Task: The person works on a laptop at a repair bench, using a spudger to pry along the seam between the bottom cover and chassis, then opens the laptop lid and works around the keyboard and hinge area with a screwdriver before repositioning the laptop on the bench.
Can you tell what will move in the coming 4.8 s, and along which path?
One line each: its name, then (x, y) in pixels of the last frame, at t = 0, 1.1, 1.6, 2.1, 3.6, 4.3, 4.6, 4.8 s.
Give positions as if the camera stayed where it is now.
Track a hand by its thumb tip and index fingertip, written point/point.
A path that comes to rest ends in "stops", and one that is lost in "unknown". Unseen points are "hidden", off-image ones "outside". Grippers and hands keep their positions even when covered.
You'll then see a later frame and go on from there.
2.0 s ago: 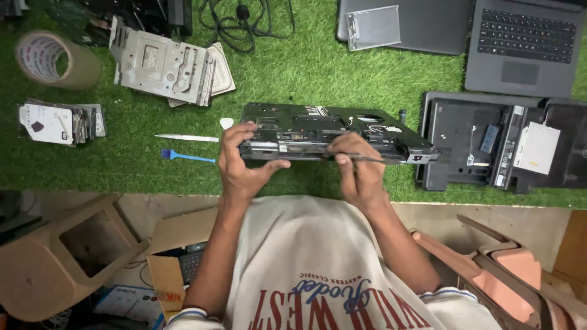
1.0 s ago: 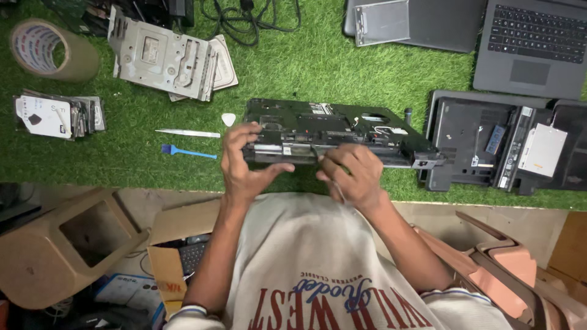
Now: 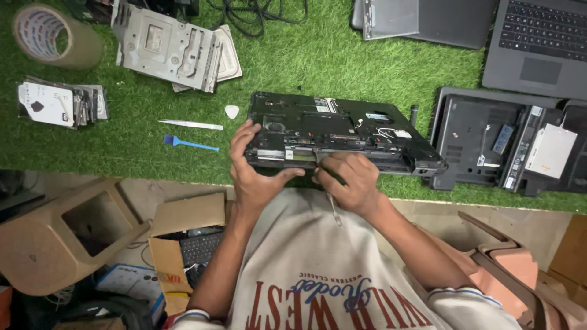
black laptop with exposed underside: (339, 134) (340, 120) (340, 120) (342, 122) (344, 116) (335, 128) stops
metal spudger: (327, 190) (336, 160) (339, 150) (344, 153) (370, 153) (399, 153) (391, 162) (390, 161)
silver tweezers: (192, 125) (183, 114) (270, 158) hidden (202, 146) (197, 129) stops
left hand: (305, 172)/(249, 132) (172, 132)/(172, 116) (259, 168)/(254, 149) (285, 152)/(296, 132) (205, 151)/(193, 139) (294, 167)/(247, 135) stops
right hand: (314, 177)/(320, 172) (319, 142)/(323, 138) (321, 141)/(330, 137) (329, 144)/(333, 142) (349, 132)/(358, 133) (395, 149)/(404, 148) (382, 154)/(389, 156) (382, 154)/(389, 155)

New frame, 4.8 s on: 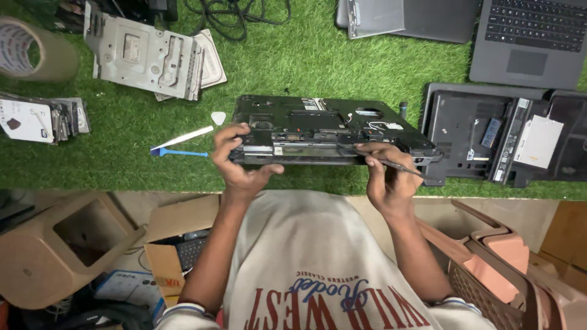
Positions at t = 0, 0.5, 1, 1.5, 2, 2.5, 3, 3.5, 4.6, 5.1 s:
black laptop with exposed underside: (327, 130) (330, 132) (328, 132) (325, 132) (325, 131) (325, 133) (324, 134) (320, 142) stops
metal spudger: (381, 160) (359, 190) (374, 177) (420, 172) (399, 182) (395, 185) (406, 142) (411, 132) (342, 196) (329, 146)
left hand: (285, 172)/(236, 141) (284, 172)/(236, 142) (285, 172)/(236, 143) (280, 171)/(232, 140) (281, 168)/(232, 136) (281, 174)/(233, 145) (279, 170)/(230, 147) (280, 192)/(233, 168) (284, 187)/(238, 161) (285, 190)/(241, 167)
right hand: (372, 153)/(380, 155) (343, 167)/(353, 176) (367, 165)/(369, 168) (403, 158)/(407, 160) (386, 160)/(387, 163) (380, 165)/(382, 167) (392, 141)/(392, 145) (417, 122)/(407, 135) (331, 189)/(336, 186) (328, 144)/(332, 145)

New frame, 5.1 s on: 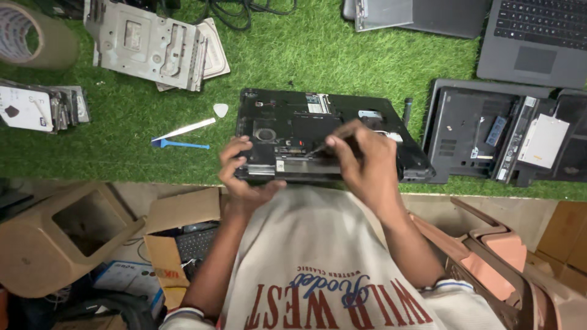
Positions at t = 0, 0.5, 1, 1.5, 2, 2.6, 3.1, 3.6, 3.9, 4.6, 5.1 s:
black laptop with exposed underside: (326, 136) (327, 137) (327, 136) (327, 136) (328, 133) (329, 123) (332, 121) (334, 122) (332, 122) (332, 125) (328, 130)
metal spudger: (332, 141) (332, 190) (323, 191) (318, 189) (315, 158) (304, 142) (308, 140) (310, 125) (315, 166) (343, 169) (335, 122)
left hand: (286, 184)/(242, 160) (289, 186)/(245, 160) (290, 185)/(245, 158) (291, 184)/(246, 158) (291, 175)/(246, 147) (289, 151)/(245, 130) (287, 142)/(245, 127) (284, 143)/(244, 126) (284, 137)/(243, 123) (284, 146)/(242, 132) (284, 157)/(242, 142)
right hand: (332, 138)/(335, 140) (315, 183)/(320, 179) (307, 185)/(313, 181) (302, 178)/(304, 175) (308, 154)/(308, 150) (294, 140)/(293, 137) (297, 136)/(298, 135) (296, 127)/(298, 127) (307, 156)/(303, 150) (332, 156)/(333, 157) (324, 125)/(327, 130)

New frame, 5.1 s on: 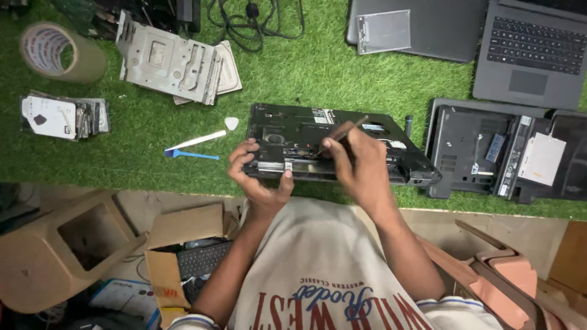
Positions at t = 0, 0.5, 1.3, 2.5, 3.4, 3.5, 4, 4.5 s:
metal spudger: (339, 136) (338, 161) (379, 197) (377, 180) (385, 160) (384, 168) (445, 195) (440, 198)
left hand: (290, 170)/(250, 155) (289, 167)/(249, 153) (286, 173)/(246, 159) (286, 172)/(244, 157) (285, 160)/(244, 146) (285, 158)/(244, 144) (281, 164)/(239, 151) (280, 166)/(238, 153)
right hand: (329, 138)/(331, 143) (333, 171)/(333, 163) (366, 184)/(371, 184) (362, 170)/(363, 167) (369, 155)/(369, 155) (367, 157)/(368, 157) (438, 186)/(440, 186) (423, 182)/(426, 182)

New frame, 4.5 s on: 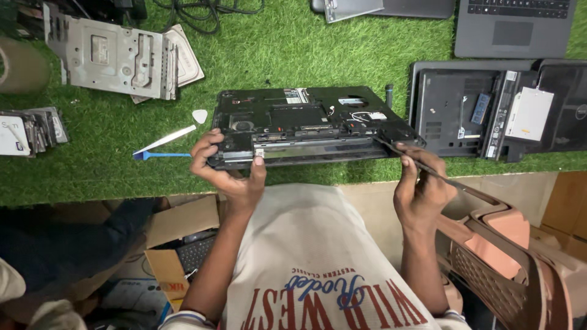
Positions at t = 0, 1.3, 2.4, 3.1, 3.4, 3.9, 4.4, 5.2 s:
black laptop with exposed underside: (309, 126) (309, 127) (309, 126) (313, 110) (282, 75) (306, 86) (304, 85) (300, 72)
metal spudger: (427, 169) (403, 168) (466, 164) (453, 123) (384, 125) (396, 147) (390, 151) hidden
left hand: (260, 155)/(213, 147) (260, 159)/(214, 150) (256, 160)/(213, 148) (224, 108)/(227, 115) (290, 98)/(272, 98) (342, 133)/(320, 127) (341, 132)/(319, 125) (310, 94)/(301, 93)
right hand: (409, 154)/(411, 154) (394, 153)/(393, 156) (464, 157)/(464, 156) (446, 116)/(442, 116) (396, 120)/(392, 122) (392, 141)/(393, 143) (383, 144)/(386, 145) (363, 176)/(359, 163)

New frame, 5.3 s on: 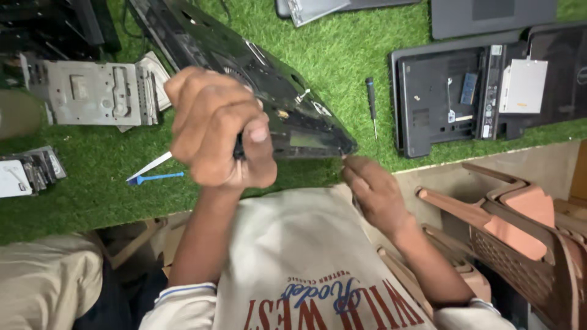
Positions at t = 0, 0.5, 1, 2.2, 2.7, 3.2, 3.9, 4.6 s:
black laptop with exposed underside: (259, 87) (254, 82) (236, 87) (334, 158) (332, 167) (332, 170) (298, 134) (297, 127)
metal spudger: hidden hidden (397, 146) (418, 182) (408, 204) (413, 210) hidden hidden
left hand: (262, 110)/(257, 113) (250, 104)/(246, 106) (117, 137)/(188, 106) (208, 115)/(222, 124) (210, 116)/(223, 125) (212, 117)/(226, 126) (188, 152)/(198, 162) (215, 189)/(217, 160)
right hand: (350, 183)/(345, 169) (349, 174)/(342, 158) (379, 144)/(379, 138) (401, 201)/(398, 178) (389, 219)/(387, 205) (393, 230)/(392, 213) (430, 129)/(410, 121) (396, 146)/(388, 120)

